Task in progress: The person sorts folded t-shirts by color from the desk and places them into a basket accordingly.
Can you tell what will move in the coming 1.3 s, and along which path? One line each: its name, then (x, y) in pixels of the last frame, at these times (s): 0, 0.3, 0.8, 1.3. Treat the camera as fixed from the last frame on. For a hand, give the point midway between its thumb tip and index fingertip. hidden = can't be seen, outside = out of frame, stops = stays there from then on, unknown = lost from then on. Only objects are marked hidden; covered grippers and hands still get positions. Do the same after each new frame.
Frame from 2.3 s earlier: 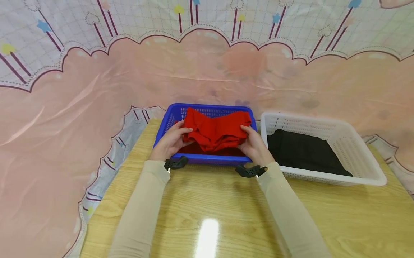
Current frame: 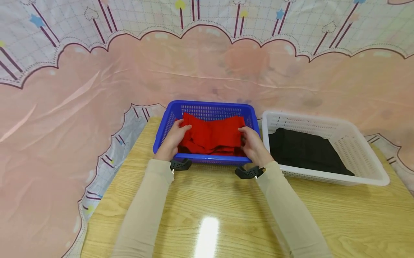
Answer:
right hand: (234, 128) (234, 126) (239, 122) (239, 120)

